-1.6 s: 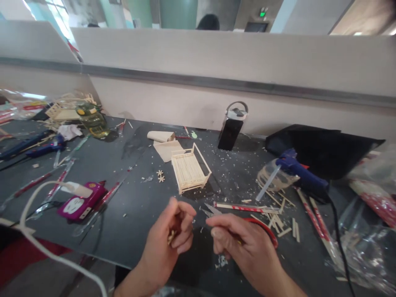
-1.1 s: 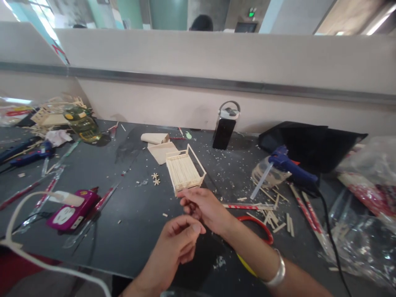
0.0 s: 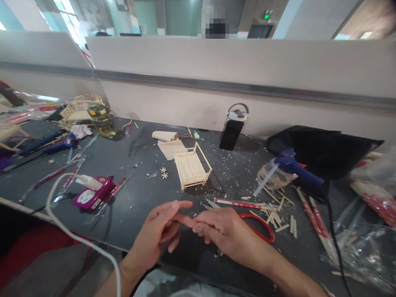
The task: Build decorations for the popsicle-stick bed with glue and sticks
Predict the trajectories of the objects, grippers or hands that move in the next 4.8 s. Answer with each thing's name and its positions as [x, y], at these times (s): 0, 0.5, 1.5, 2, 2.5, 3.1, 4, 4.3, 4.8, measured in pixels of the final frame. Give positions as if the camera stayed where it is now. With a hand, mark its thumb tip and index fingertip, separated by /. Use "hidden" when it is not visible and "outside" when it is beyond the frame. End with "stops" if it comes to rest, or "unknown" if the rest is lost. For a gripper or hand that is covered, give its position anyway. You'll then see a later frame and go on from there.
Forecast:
small wooden stick snowflake: [159, 213] [152, 206] [209, 180] [204, 168] [198, 179] [204, 182] [204, 177] [203, 176] [202, 173]
left hand: [181, 205]/[192, 204] [151, 179]/[164, 179] [209, 184]/[208, 177] [205, 168]/[207, 172] [193, 181]/[195, 180] [195, 183]/[196, 173] [199, 178]/[204, 166] stops
right hand: [193, 220]/[196, 236] [210, 234]/[197, 235] [212, 178]/[208, 182] [229, 182]/[237, 200] [226, 200]/[219, 195] [209, 183]/[207, 183] [210, 178]/[207, 179] [213, 180]/[210, 179] [217, 182]/[214, 183]

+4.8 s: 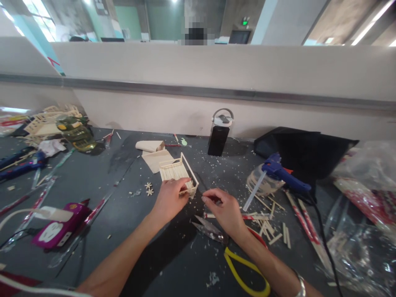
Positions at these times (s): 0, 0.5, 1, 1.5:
left hand: [185, 193]/[192, 182] [185, 193]/[192, 182] [185, 193]/[192, 181] [185, 192]/[191, 173]
right hand: [206, 197]/[203, 198] [204, 199]/[200, 200] [199, 204]/[195, 205] [229, 207]/[224, 209]

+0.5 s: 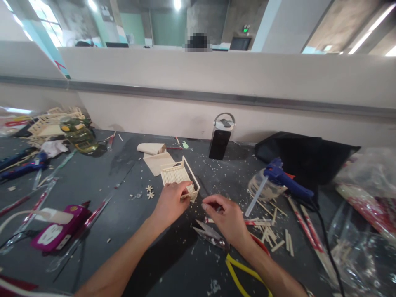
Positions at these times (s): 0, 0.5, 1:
left hand: [186, 197]/[194, 186] [187, 197]/[194, 184] [186, 196]/[193, 176]
right hand: [205, 203]/[202, 205] [201, 208]/[197, 210] [232, 212]/[226, 214]

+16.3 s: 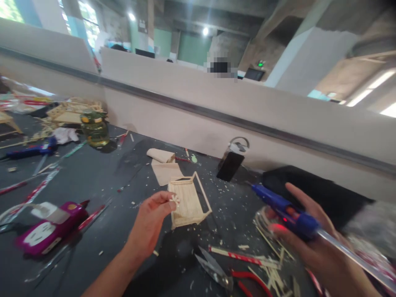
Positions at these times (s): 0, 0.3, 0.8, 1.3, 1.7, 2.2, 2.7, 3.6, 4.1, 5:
small wooden stick snowflake: [175, 200] [180, 208] [187, 227] [194, 228] [199, 229] [201, 224] [200, 218] stops
popsicle-stick bed: [189, 202] [189, 202] [189, 202] [189, 202] [189, 202] [191, 199] [190, 197] stops
blue hot glue gun: hidden [315, 203] [296, 209] [301, 217] stops
left hand: [178, 203]/[177, 202] [182, 210]/[180, 211] [187, 226]/[192, 229] [190, 236]/[196, 238] [193, 232]/[197, 234] [195, 228]/[200, 217] [191, 220]/[202, 197] [193, 217]/[205, 199] stops

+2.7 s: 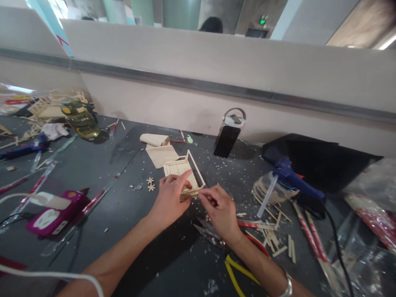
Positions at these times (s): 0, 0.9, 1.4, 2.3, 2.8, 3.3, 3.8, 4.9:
left hand: [186, 195]/[194, 173] [188, 193]/[198, 175] [189, 193]/[197, 177] [190, 194]/[197, 177] [190, 194]/[196, 175] [190, 193]/[196, 176] [190, 194]/[196, 177] [190, 197]/[194, 187]
right hand: [202, 194]/[197, 195] [203, 193]/[200, 196] [204, 195]/[201, 198] [208, 193]/[205, 192] [196, 193]/[195, 191] [197, 192]/[195, 193] [197, 192]/[194, 193] [198, 195]/[194, 189]

